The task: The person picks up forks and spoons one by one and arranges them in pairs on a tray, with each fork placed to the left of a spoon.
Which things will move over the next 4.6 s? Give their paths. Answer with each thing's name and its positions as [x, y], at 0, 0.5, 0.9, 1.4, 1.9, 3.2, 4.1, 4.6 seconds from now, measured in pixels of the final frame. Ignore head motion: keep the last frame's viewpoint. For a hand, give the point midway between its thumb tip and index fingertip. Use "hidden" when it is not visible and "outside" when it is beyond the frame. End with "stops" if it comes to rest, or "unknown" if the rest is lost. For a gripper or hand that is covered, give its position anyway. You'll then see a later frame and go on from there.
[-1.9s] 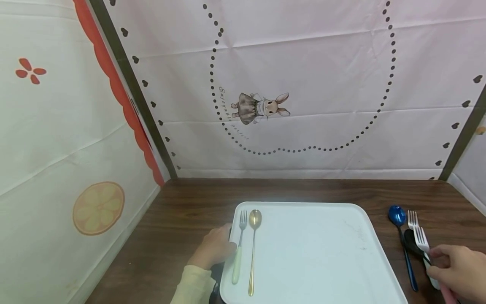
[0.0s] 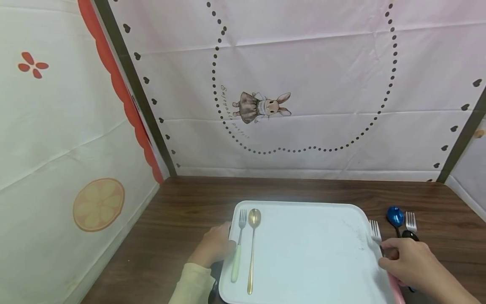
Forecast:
pink-handled fork: [387, 263] [378, 263] [371, 262] [362, 262] [355, 261] [335, 259] [318, 258] [312, 255]
right hand: [369, 253] [359, 251] [352, 251] [344, 252] [338, 251] [318, 249] [304, 248] [298, 243]

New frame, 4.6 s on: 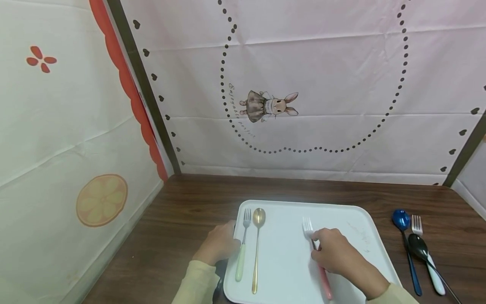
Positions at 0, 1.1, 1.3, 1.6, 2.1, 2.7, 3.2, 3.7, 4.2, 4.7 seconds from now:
pink-handled fork: [317, 256] [307, 251] [306, 251] [302, 250] [299, 249] stops
right hand: [303, 244] [294, 238] [292, 238] [288, 238] [285, 239] [292, 280] [286, 275] [286, 263] [299, 264] [305, 265]

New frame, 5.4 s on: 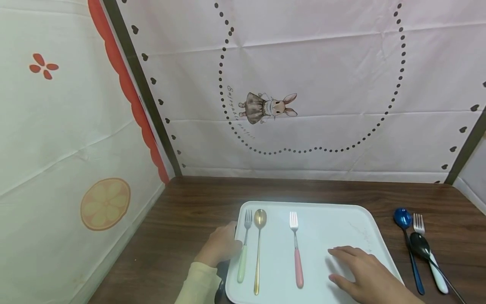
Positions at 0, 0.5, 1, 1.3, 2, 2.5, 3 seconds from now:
right hand: [317, 265] [324, 261] [332, 259] [338, 258] [354, 258] [370, 258] [382, 261]

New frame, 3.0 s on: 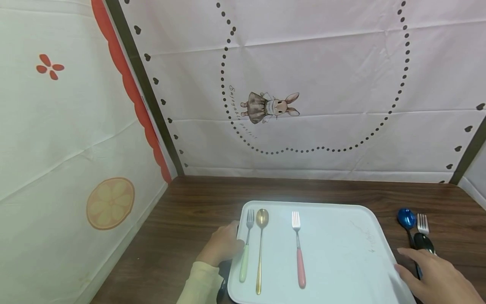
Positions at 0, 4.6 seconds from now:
long black spoon: [427, 247] [420, 267]
right hand: [385, 262] [417, 274]

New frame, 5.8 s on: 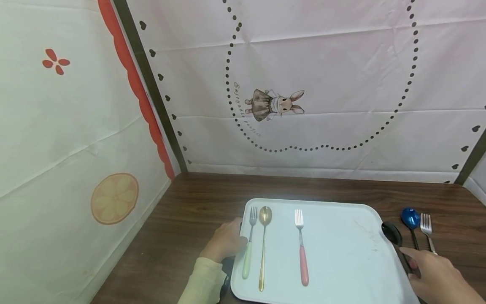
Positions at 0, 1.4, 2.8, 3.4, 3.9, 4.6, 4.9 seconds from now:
long black spoon: [407, 263] [393, 261] [370, 260] [363, 259] [357, 259] [349, 258] [343, 258]
right hand: [395, 265] [380, 262] [357, 258] [350, 255] [343, 254] [336, 253] [330, 252]

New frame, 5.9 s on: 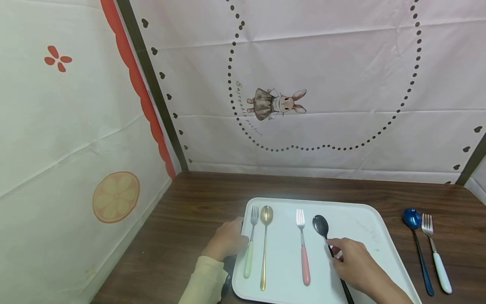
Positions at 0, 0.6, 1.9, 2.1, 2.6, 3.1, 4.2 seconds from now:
long black spoon: [333, 257] [329, 257] [319, 256] stops
right hand: [319, 250] [313, 250] [308, 282] [309, 281] [319, 278] [335, 275] [366, 266]

